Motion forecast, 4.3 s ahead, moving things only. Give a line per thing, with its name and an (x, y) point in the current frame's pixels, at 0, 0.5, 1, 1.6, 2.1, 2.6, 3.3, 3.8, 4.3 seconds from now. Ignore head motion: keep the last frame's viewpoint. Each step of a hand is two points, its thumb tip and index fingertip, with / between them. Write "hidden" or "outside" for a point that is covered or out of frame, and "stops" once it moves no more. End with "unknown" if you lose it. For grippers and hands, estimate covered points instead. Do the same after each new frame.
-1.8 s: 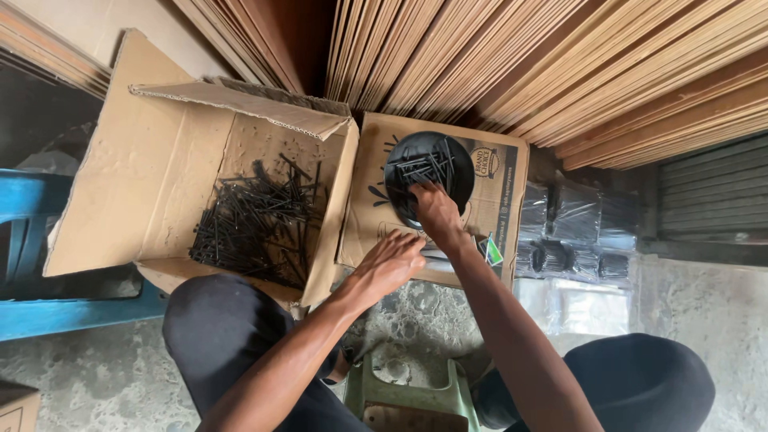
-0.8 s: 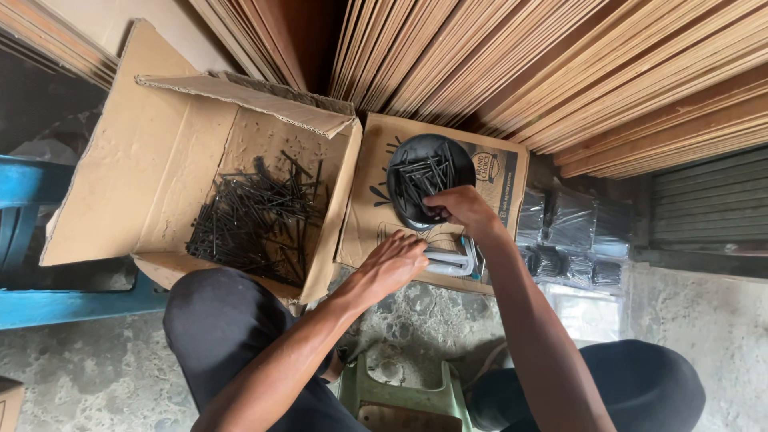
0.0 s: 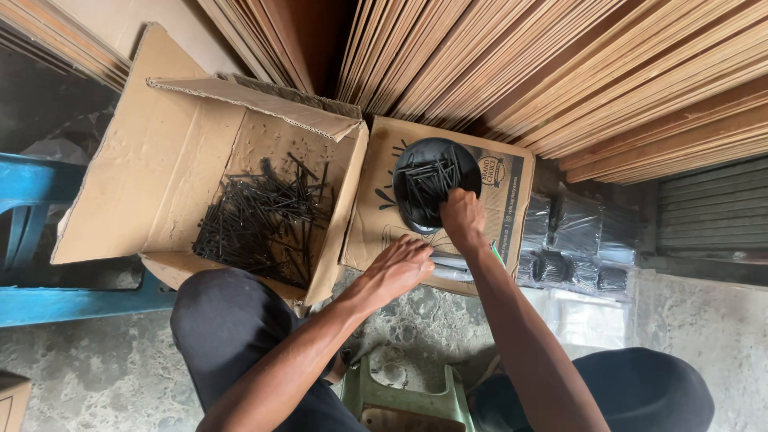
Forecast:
small bunch of black nails: (449, 192) (446, 195) (478, 248) hidden hidden hidden hidden hidden hidden
left hand: (422, 264)/(418, 270) (420, 265)/(417, 269) (420, 265)/(414, 273) (415, 264)/(410, 269) (421, 264)/(420, 268) (418, 263)/(424, 262) (421, 264)/(422, 267) (420, 261)/(432, 256) (426, 267)/(423, 263)
right hand: (443, 206)/(449, 207) (442, 200)/(444, 202) (476, 256)/(477, 249) (461, 270)/(455, 259) (465, 274)/(459, 271) (459, 271)/(450, 268) (459, 267)/(458, 267) (461, 275)/(458, 273) (460, 227)/(465, 226)

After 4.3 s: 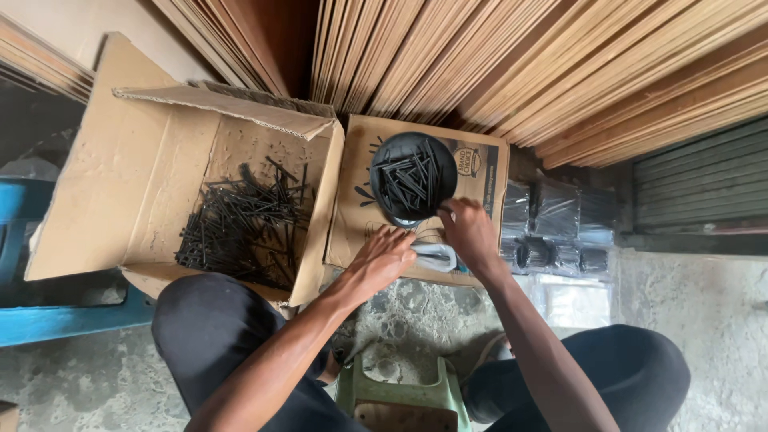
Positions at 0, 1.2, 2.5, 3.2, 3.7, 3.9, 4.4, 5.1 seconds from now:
small bunch of black nails: hidden (432, 170) (450, 216) hidden hidden hidden hidden hidden
left hand: (405, 257)/(402, 254) (400, 257)/(397, 261) (398, 268)/(397, 268) (398, 265)/(402, 265) (395, 262)/(396, 269) (397, 262)/(396, 271) (397, 262)/(400, 264) (394, 262)/(406, 257)
right hand: (437, 216)/(442, 214) (428, 181)/(432, 173) (447, 217)/(451, 212) (426, 269)/(426, 262) (428, 268)/(425, 264) (428, 272)/(426, 269) (426, 264)/(425, 264) (439, 263)/(433, 261)

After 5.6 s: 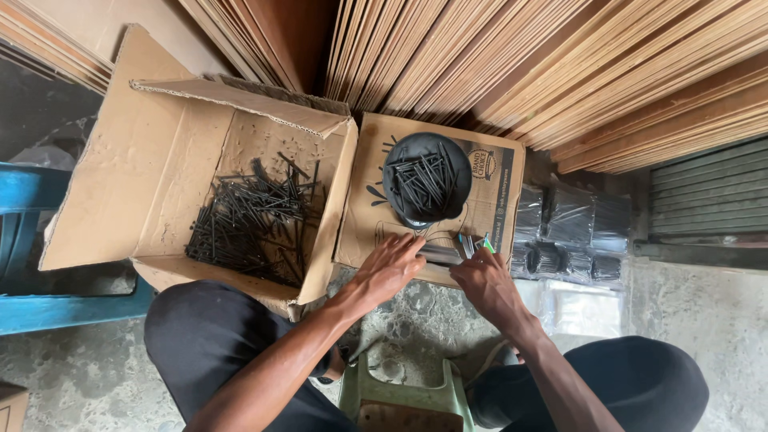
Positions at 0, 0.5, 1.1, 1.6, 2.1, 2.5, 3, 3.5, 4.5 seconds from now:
small bunch of black nails: hidden hidden (433, 193) (435, 181) (470, 243) (451, 254) hidden hidden hidden
left hand: (407, 267)/(420, 261) (406, 268)/(404, 268) (408, 264)/(410, 263) (404, 267)/(406, 267) (409, 268)/(411, 269) (411, 262)/(415, 262) (412, 264)/(422, 256) (411, 264)/(418, 264) (419, 257)/(423, 253)
right hand: (455, 277)/(453, 279) (420, 203)/(419, 196) (434, 199)/(437, 194) (430, 191)/(434, 189) (465, 248)/(464, 245) (454, 265)/(453, 257) (450, 265)/(449, 260) (446, 266)/(443, 260) (450, 265)/(442, 263)

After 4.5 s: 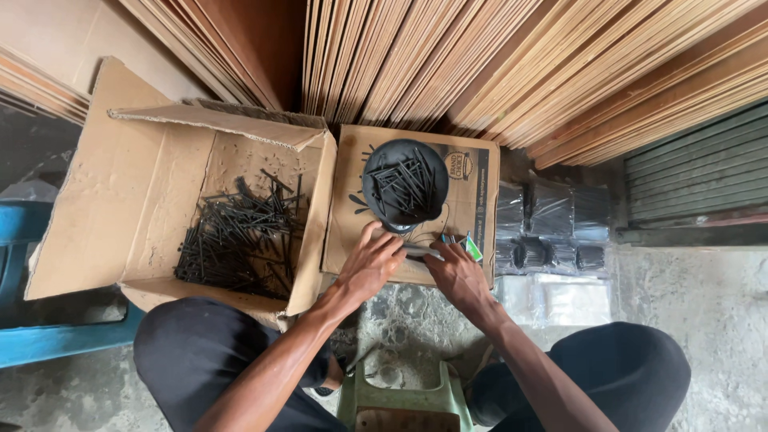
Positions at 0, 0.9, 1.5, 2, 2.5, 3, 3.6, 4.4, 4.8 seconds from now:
right hand: (429, 265)/(422, 263) (422, 260)/(424, 258) (420, 262)/(425, 262) (419, 264)/(420, 261) (422, 260)/(424, 264) (419, 264)/(422, 264) (418, 262)/(417, 261) (445, 261)/(416, 261) (435, 247)/(421, 244)

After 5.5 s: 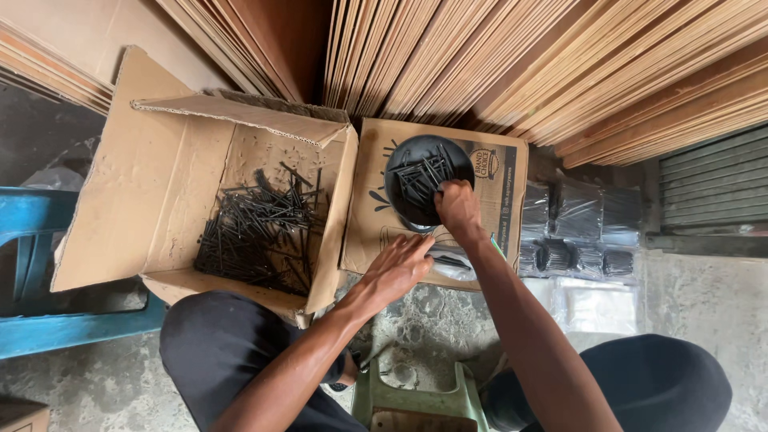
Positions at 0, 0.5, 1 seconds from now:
small bunch of black nails: (437, 186) (472, 234) hidden
right hand: (438, 200)/(439, 199) (474, 248)/(469, 248) (457, 268)/(460, 259)

